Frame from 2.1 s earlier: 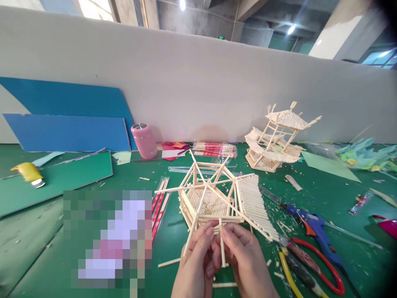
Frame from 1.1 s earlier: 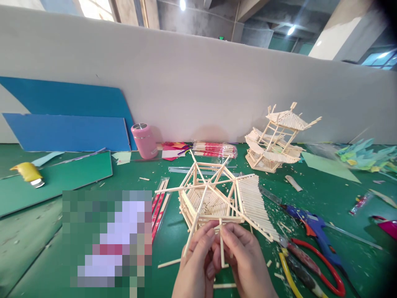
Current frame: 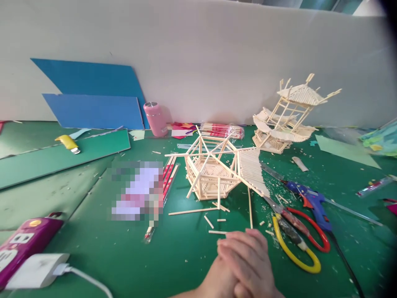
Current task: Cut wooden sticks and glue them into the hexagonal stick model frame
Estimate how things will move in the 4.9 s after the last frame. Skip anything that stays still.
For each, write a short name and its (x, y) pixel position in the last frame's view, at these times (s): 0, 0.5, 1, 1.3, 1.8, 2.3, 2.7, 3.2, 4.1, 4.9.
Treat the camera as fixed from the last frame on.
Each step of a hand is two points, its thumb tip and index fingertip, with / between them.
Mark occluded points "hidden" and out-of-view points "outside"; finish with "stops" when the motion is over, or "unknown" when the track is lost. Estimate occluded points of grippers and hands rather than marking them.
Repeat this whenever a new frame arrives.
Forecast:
short wooden stick: (220, 233) (220, 233) (216, 233) (231, 232) (234, 210) (227, 198) (223, 198) stops
right hand: (233, 270)/(218, 245) (264, 235)/(260, 228) (234, 240)/(222, 242) (233, 230)/(233, 239) (233, 211)/(228, 222) (225, 194)/(228, 211) (220, 194)/(228, 213) (219, 193)/(226, 212) (218, 191)/(227, 211) (220, 190)/(228, 209)

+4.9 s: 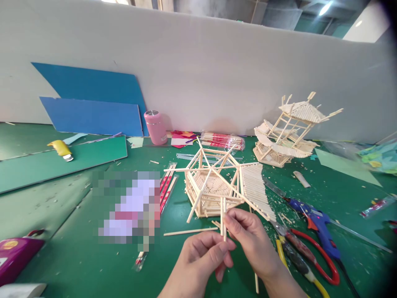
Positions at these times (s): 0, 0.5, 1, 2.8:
short wooden stick: (225, 220) (225, 221) (232, 265) (223, 247)
red and yellow scissors: (294, 247) (294, 247) (294, 247) (273, 286)
left hand: (230, 241)/(237, 250) (226, 251)/(231, 256) outside (226, 247)/(229, 267)
right hand: (224, 214)/(233, 237) (225, 216)/(231, 238) (238, 277)/outside outside/(269, 272)

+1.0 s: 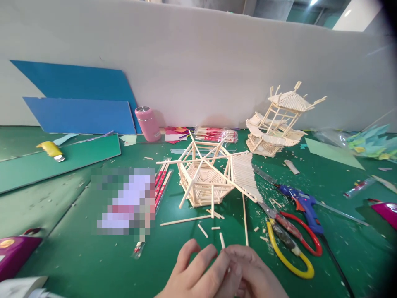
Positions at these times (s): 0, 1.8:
short wooden stick: (223, 243) (215, 230)
red and yellow scissors: (285, 229) (262, 261)
left hand: (231, 288)/(246, 280) (218, 230)/(220, 247)
right hand: (227, 253)/(230, 276) outside/(259, 251)

